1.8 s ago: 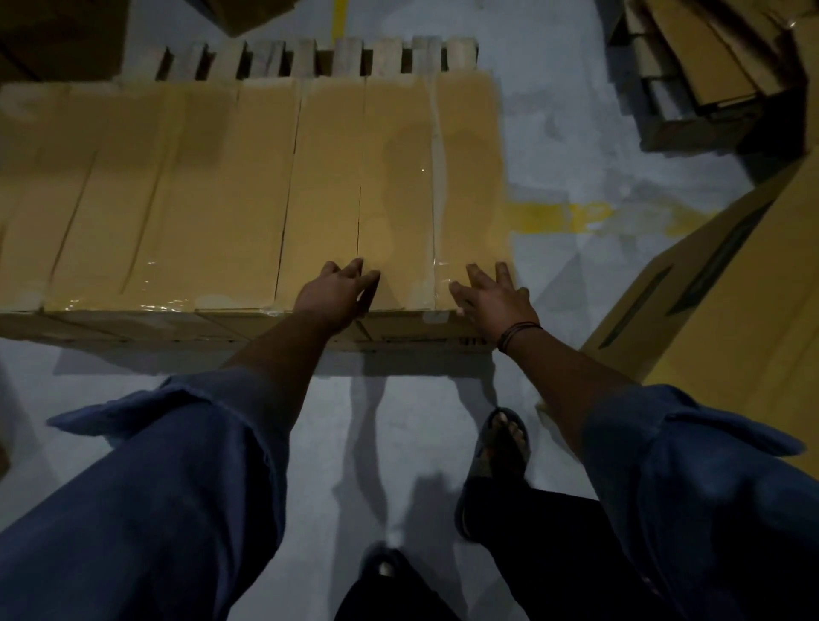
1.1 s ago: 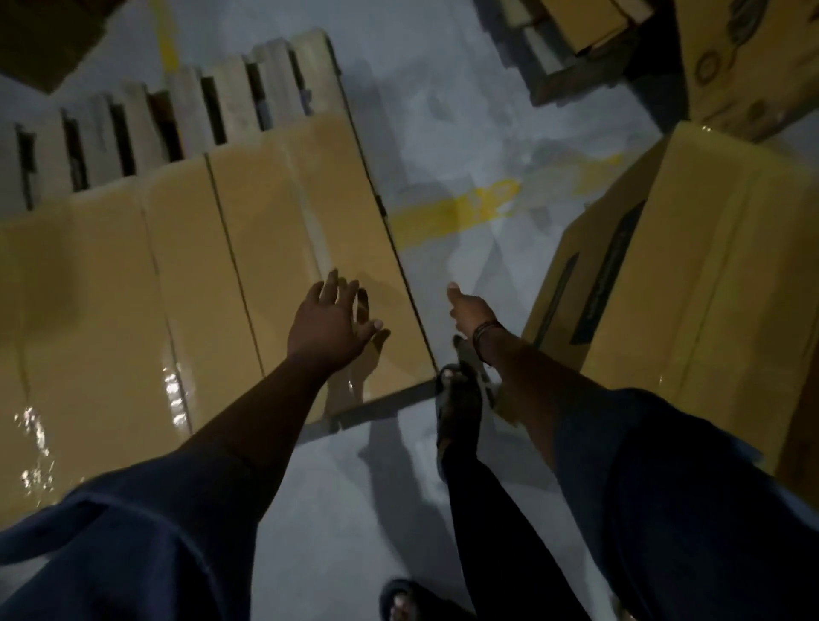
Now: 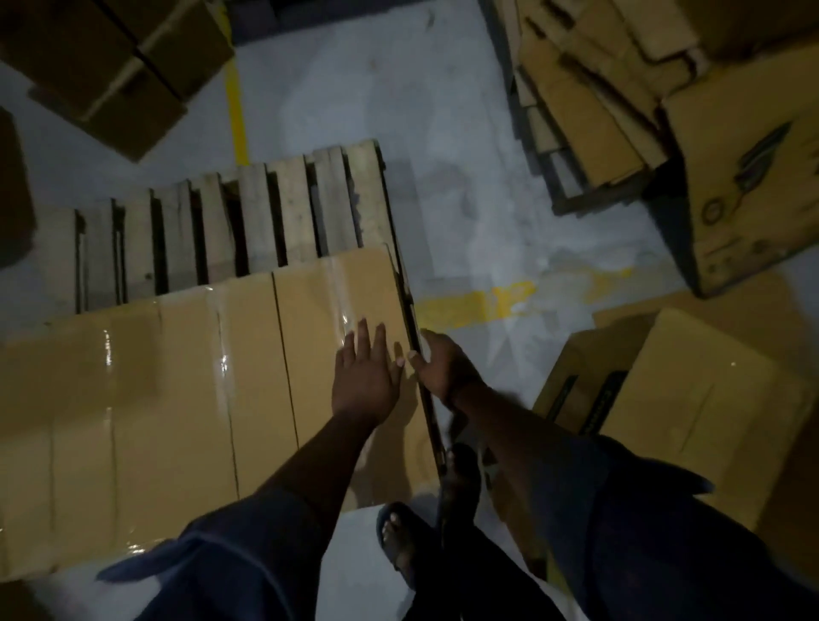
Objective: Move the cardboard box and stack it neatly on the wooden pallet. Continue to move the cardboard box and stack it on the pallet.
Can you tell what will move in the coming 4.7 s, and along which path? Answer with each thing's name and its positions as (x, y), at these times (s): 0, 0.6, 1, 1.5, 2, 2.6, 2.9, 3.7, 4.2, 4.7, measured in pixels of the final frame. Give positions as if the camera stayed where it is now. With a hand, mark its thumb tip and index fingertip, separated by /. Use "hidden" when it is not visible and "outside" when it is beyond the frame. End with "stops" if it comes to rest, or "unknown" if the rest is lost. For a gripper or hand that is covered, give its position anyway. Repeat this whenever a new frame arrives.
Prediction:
left hand: (399, 357)/(377, 325) (319, 301)/(275, 252) (328, 169)/(273, 148) outside outside outside outside outside outside outside
right hand: (410, 352)/(426, 328) (340, 284)/(357, 236) (371, 114)/(364, 83) outside outside outside outside outside outside outside

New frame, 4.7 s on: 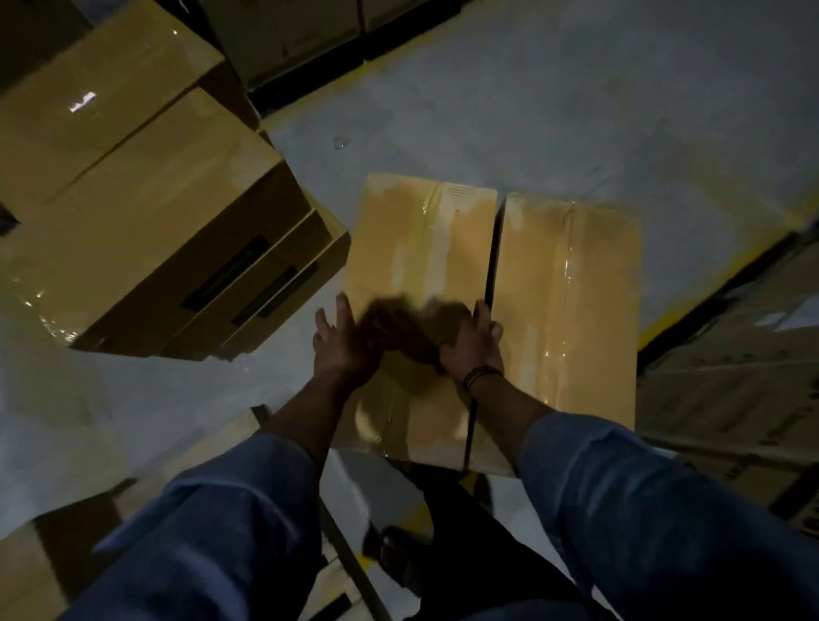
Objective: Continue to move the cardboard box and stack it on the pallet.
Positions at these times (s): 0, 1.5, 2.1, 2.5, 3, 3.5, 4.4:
taped brown cardboard box: (416, 320) outside outside outside outside outside outside
left hand: (385, 341)/(346, 297) outside outside outside outside outside outside
right hand: (448, 348)/(459, 312) outside outside outside outside outside outside

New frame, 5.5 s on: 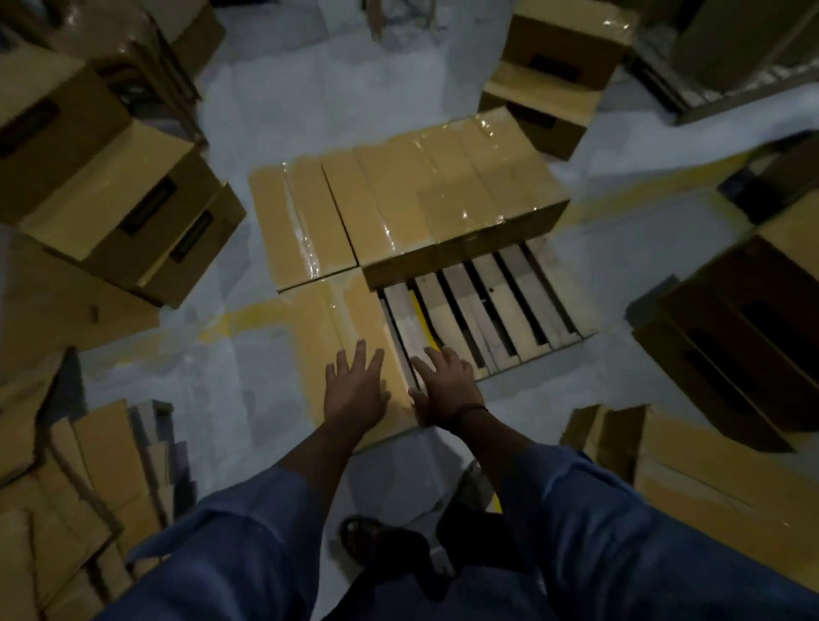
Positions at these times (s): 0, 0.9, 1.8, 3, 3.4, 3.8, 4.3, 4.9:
taped brown cardboard box: (768, 282) (768, 282) (768, 282) outside (806, 322) (756, 306) (748, 297) (638, 230)
left hand: (389, 392)/(378, 347) (630, 392)/(628, 363) (793, 327)/(806, 314) outside outside (787, 214)/(769, 210) (810, 212)/(764, 196) (683, 162)/(657, 121)
right hand: (415, 396)/(418, 365) (649, 390)/(663, 375) outside outside outside outside (816, 210)/outside (717, 143)/(721, 109)

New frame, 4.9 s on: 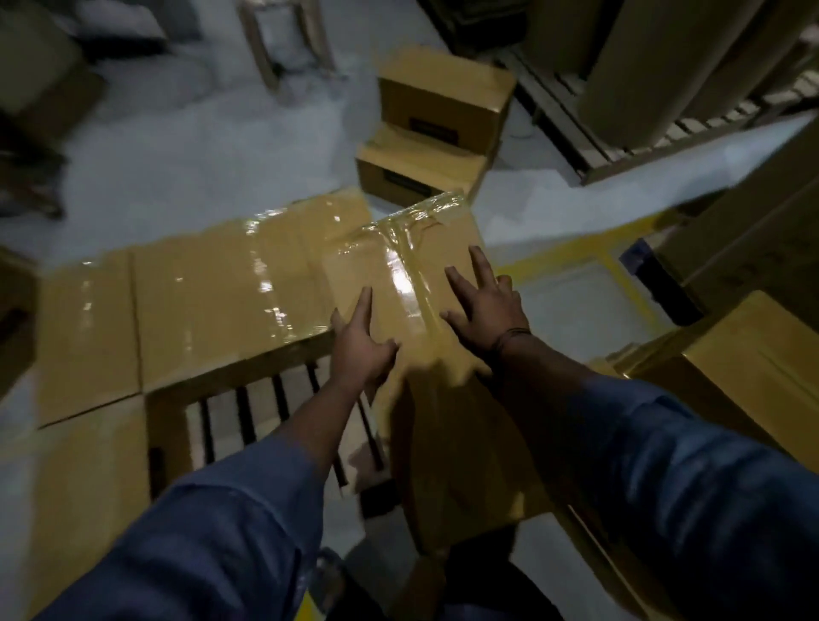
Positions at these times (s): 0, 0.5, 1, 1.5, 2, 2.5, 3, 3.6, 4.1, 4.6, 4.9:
taped brown cardboard box: (442, 365) (200, 458) (107, 513) (87, 577) (173, 528) (196, 500) (177, 511) (161, 530) (159, 518) (121, 524) (121, 524)
left hand: (400, 339)/(365, 284) (129, 422)/(83, 376) (51, 488)/outside (55, 535)/(30, 476) (147, 500)/(127, 458) (166, 482)/(157, 447) (184, 563)/(173, 505) outside/(173, 563) (164, 610)/(174, 551) outside/(148, 606) outside
right hand: (444, 312)/(449, 268) (175, 394)/(186, 321) (83, 449)/(102, 377) (88, 507)/(121, 440) (176, 476)/(191, 428) (206, 460)/(214, 424) (210, 534)/(211, 491) (216, 616)/(209, 557) (213, 598)/(208, 542) outside/(188, 570) outside/(161, 590)

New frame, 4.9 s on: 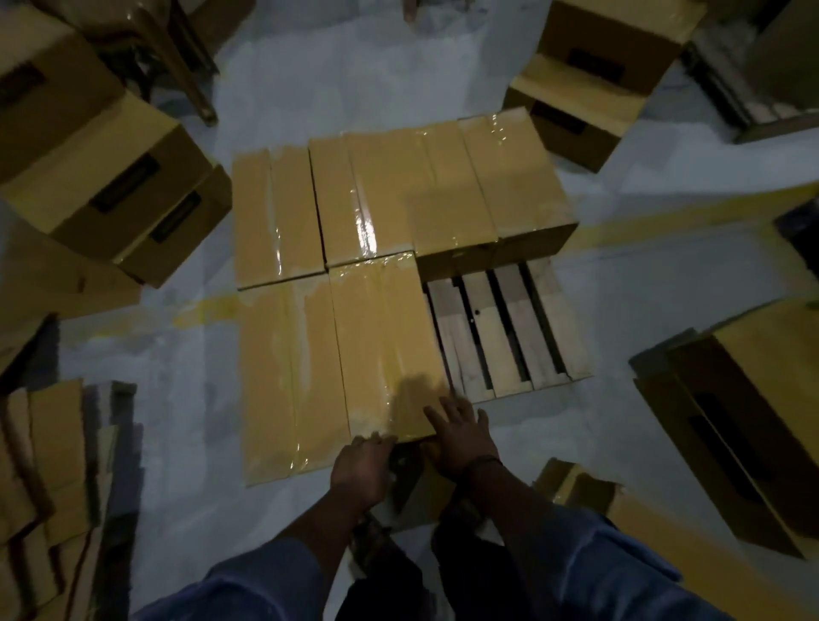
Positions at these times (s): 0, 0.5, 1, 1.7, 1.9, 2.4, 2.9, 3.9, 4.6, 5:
taped brown cardboard box: hidden hidden outside outside outside outside outside (716, 475) (612, 292) (607, 259)
left hand: (389, 475)/(394, 433) (498, 447)/(499, 406) (597, 534)/(618, 494) outside outside outside outside (662, 484)/(700, 400) (585, 324)/(563, 245) (588, 297)/(544, 229)
right hand: (424, 442)/(428, 403) (542, 434)/(559, 402) (635, 554)/(669, 548) outside outside outside outside (696, 498)/(770, 510) (614, 314)/(650, 281) (613, 282)/(627, 243)

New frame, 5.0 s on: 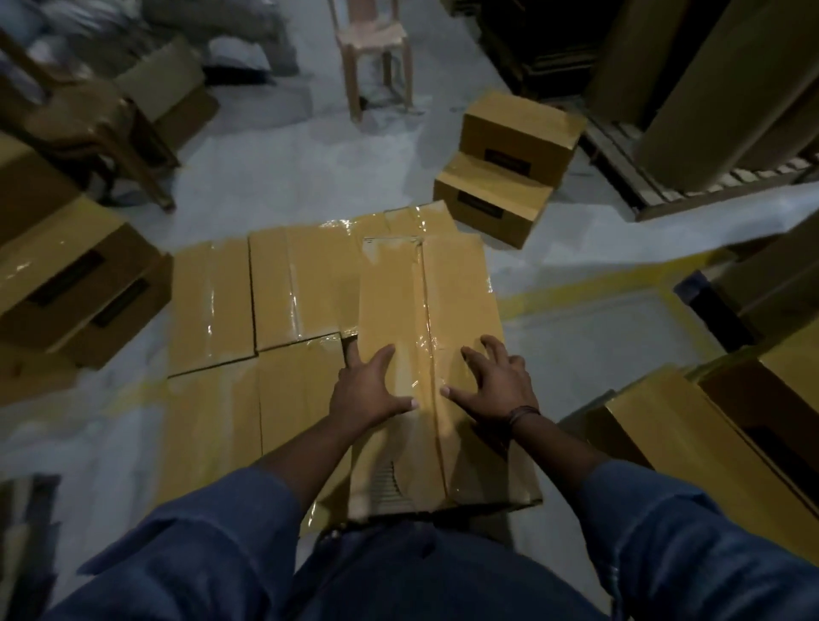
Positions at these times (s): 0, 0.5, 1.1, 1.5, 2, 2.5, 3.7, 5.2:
taped brown cardboard box: (433, 371) (411, 397) (398, 441) (418, 427) (427, 424) (406, 418) (403, 419) (393, 410)
left hand: (421, 404)/(391, 343) (402, 434)/(365, 378) (395, 485)/(356, 421) (412, 470)/(374, 415) (423, 460)/(396, 422) (404, 445)/(378, 414) (396, 516)/(389, 450) (373, 517)/(346, 467)
right hand: (442, 389)/(464, 350) (422, 415)/(438, 371) (412, 455)/(431, 406) (432, 448)/(443, 403) (439, 448)/(445, 418) (418, 442)/(422, 416) (428, 507)/(423, 449) (379, 491)/(372, 439)

